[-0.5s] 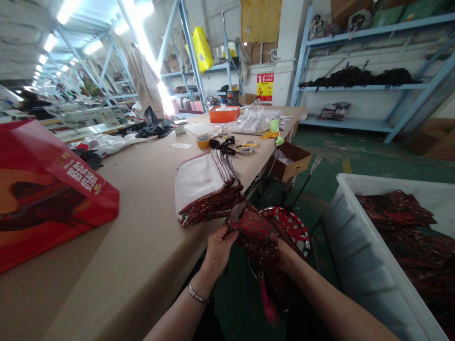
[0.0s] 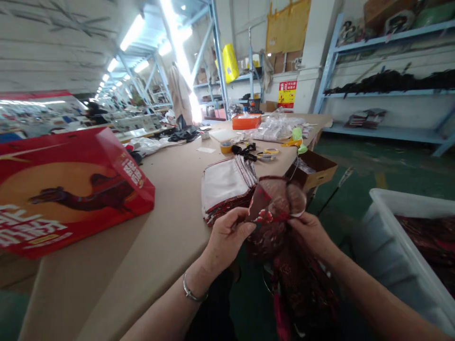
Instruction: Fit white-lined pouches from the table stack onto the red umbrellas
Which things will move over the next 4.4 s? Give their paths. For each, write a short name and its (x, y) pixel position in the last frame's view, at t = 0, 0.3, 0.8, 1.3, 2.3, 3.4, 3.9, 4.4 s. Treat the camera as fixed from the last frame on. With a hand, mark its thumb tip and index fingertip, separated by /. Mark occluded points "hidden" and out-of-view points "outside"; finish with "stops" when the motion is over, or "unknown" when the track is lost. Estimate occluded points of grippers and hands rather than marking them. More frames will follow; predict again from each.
white-lined red patterned pouch: (272, 216) (284, 238) (299, 265) (296, 270) (296, 270) hidden hidden hidden
white-lined red patterned pouch: (223, 184) (223, 184) (223, 184) (218, 179) (228, 229) (278, 244) (266, 249) (303, 185)
left hand: (252, 221)/(254, 216) (209, 205)/(210, 201) (214, 204)/(218, 202) (211, 197)/(215, 202) (224, 249)/(219, 247) (267, 244)/(264, 226) (255, 249)/(253, 242) (236, 215)/(237, 211)

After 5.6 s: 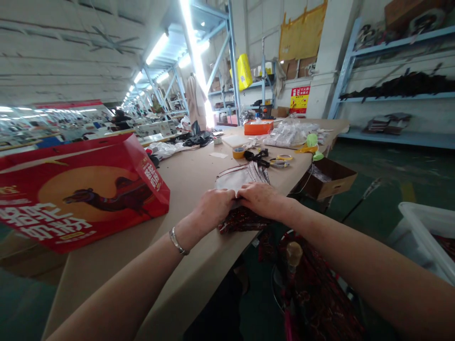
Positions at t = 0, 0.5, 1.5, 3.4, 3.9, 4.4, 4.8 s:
white-lined red patterned pouch: (235, 183) (231, 196) (226, 221) hidden (281, 259) (277, 252) (342, 198)
left hand: (233, 200)/(233, 204) (234, 221)/(237, 228) (214, 260)/(223, 265) unknown
right hand: (238, 202)/(240, 200) (242, 223)/(244, 220) (254, 236)/(250, 238) unknown

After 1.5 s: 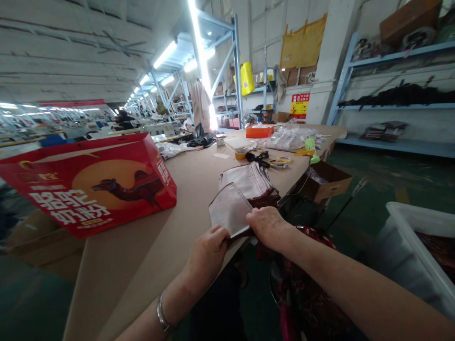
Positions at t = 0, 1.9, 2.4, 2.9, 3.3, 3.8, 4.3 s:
white-lined red patterned pouch: (231, 210) hidden (279, 251) (275, 240) (329, 189) (314, 275) (308, 272)

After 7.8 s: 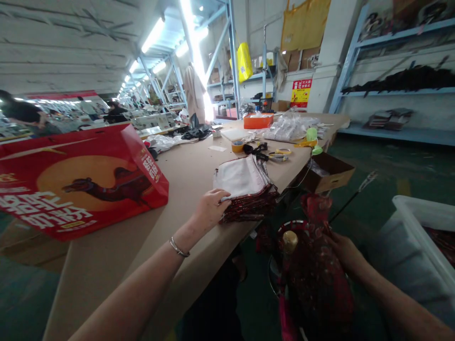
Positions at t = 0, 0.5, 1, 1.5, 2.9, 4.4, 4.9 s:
white-lined red patterned pouch: (318, 265) (306, 270) (306, 270) (306, 270) hidden hidden hidden
white-lined red patterned pouch: (237, 178) (238, 175) (234, 170) (235, 168) (255, 225) (289, 253) (282, 238)
left hand: (228, 200)/(232, 198) (227, 189)/(229, 194) (229, 187)/(227, 192) (222, 173)/(227, 176) (256, 253)/(252, 250) (276, 255)/(276, 241) (262, 226)/(266, 227)
right hand: (320, 235)/(319, 241) (274, 189)/(268, 189) (236, 183)/(240, 189) (238, 173)/(240, 177) (296, 252)/(292, 254) unknown

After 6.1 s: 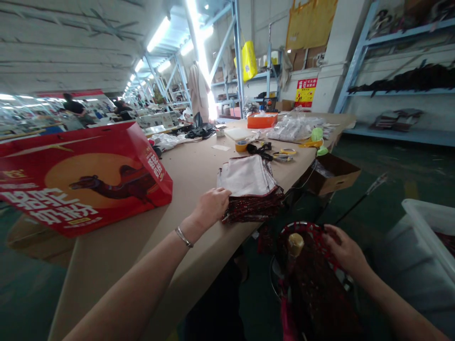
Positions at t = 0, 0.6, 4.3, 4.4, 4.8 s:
white-lined red patterned pouch: (243, 176) (240, 172) (340, 195) (332, 228) (320, 284)
left hand: (227, 197)/(231, 199) (225, 184)/(228, 186) (228, 173)/(232, 169) (229, 192)/(231, 190) (235, 200)/(240, 201)
right hand: (324, 236)/(322, 229) (241, 184)/(241, 183) (348, 177)/(330, 177) unknown

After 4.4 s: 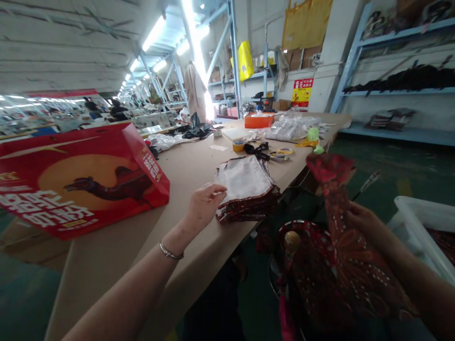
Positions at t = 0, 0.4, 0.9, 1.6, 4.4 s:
white-lined red patterned pouch: (326, 227) (316, 280) (313, 281) (313, 281) hidden
white-lined red patterned pouch: (243, 179) (243, 179) (239, 174) (237, 169) (282, 238)
left hand: (225, 192)/(228, 189) (232, 199)/(237, 200) (225, 191)/(228, 194) (218, 169)/(219, 161) (265, 236)/(269, 237)

